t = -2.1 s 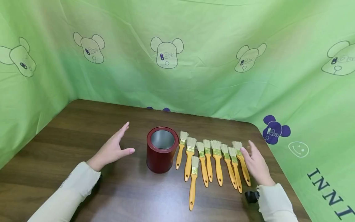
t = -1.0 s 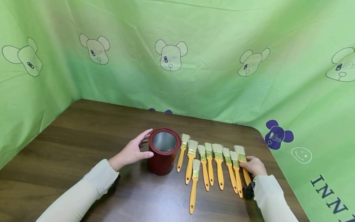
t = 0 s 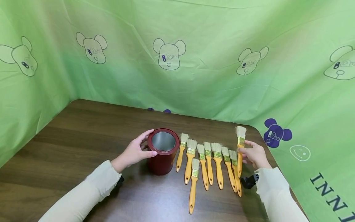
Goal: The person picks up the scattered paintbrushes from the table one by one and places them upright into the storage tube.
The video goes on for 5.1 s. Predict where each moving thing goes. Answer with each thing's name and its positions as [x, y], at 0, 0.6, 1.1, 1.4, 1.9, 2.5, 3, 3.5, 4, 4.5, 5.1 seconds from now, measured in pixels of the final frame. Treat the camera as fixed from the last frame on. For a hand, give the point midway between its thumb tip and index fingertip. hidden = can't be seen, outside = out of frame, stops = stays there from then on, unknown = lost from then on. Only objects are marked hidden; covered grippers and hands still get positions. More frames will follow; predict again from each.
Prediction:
wide paintbrush with yellow handle: [240, 149] [229, 133] [207, 119] [198, 111] [175, 112] [171, 122] [171, 124] [161, 145] stops
right hand: [251, 146] [240, 130] [218, 115] [210, 107] [187, 108] [181, 119] [177, 125] [194, 125] [237, 146] [245, 160] [241, 164]

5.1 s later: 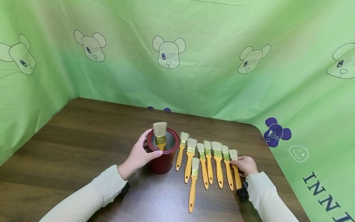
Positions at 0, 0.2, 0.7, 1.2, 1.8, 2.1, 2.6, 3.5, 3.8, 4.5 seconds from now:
narrow paintbrush with yellow handle: [236, 169] [237, 169] [236, 158] [226, 141] [207, 118] [195, 109] [185, 107] [175, 124] [176, 130] [158, 144]
right hand: [242, 163] [242, 165] [243, 150] [235, 130] [215, 109] [206, 100] [195, 98] [186, 117] [185, 123] [191, 128]

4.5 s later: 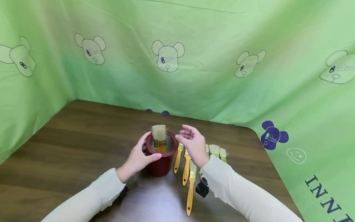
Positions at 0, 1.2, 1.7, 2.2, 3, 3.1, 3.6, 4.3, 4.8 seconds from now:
narrow paintbrush with yellow handle: [224, 158] [225, 168] [225, 168] [227, 170] [231, 151] [231, 148] [213, 126] [186, 108] [174, 118]
right hand: [189, 131] [235, 159] [233, 162] [234, 166] [238, 145] [239, 142] [222, 123] [197, 103] [183, 115]

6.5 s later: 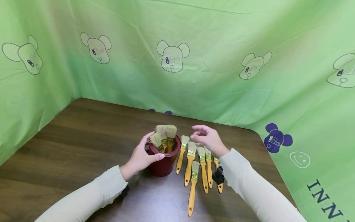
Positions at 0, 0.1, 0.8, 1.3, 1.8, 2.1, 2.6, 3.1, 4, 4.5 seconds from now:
wide paintbrush with yellow handle: [217, 165] [217, 165] [218, 166] [219, 166] [218, 165] [218, 165] [218, 152] [215, 134] [206, 118] [201, 112]
right hand: [202, 133] [210, 136] [229, 154] [227, 159] [225, 159] [225, 158] [225, 144] [222, 126] [220, 110] [214, 105]

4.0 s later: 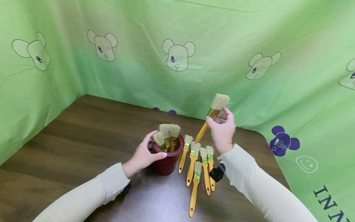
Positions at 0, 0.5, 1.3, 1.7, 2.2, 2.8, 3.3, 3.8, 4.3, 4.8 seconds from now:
wide paintbrush with yellow handle: [210, 118] [205, 112] [188, 120] [185, 130] [184, 133] [167, 143] stops
narrow paintbrush with yellow handle: [211, 165] [211, 165] [211, 165] [211, 165] [211, 165] [211, 165] [211, 165] [211, 165] [217, 170] [218, 172]
right hand: [224, 111] [218, 106] [203, 112] [198, 124] [197, 127] [216, 126] [224, 147] [225, 156] [221, 158] [222, 159]

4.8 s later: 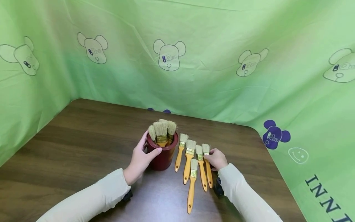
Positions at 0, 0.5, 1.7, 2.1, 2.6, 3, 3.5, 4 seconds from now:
narrow paintbrush with yellow handle: [207, 163] [210, 165] [213, 146] [218, 133] [212, 119] [199, 114] [181, 113] [178, 126]
right hand: [217, 155] [219, 160] [220, 140] [226, 126] [223, 111] [213, 107] [195, 106] [191, 120]

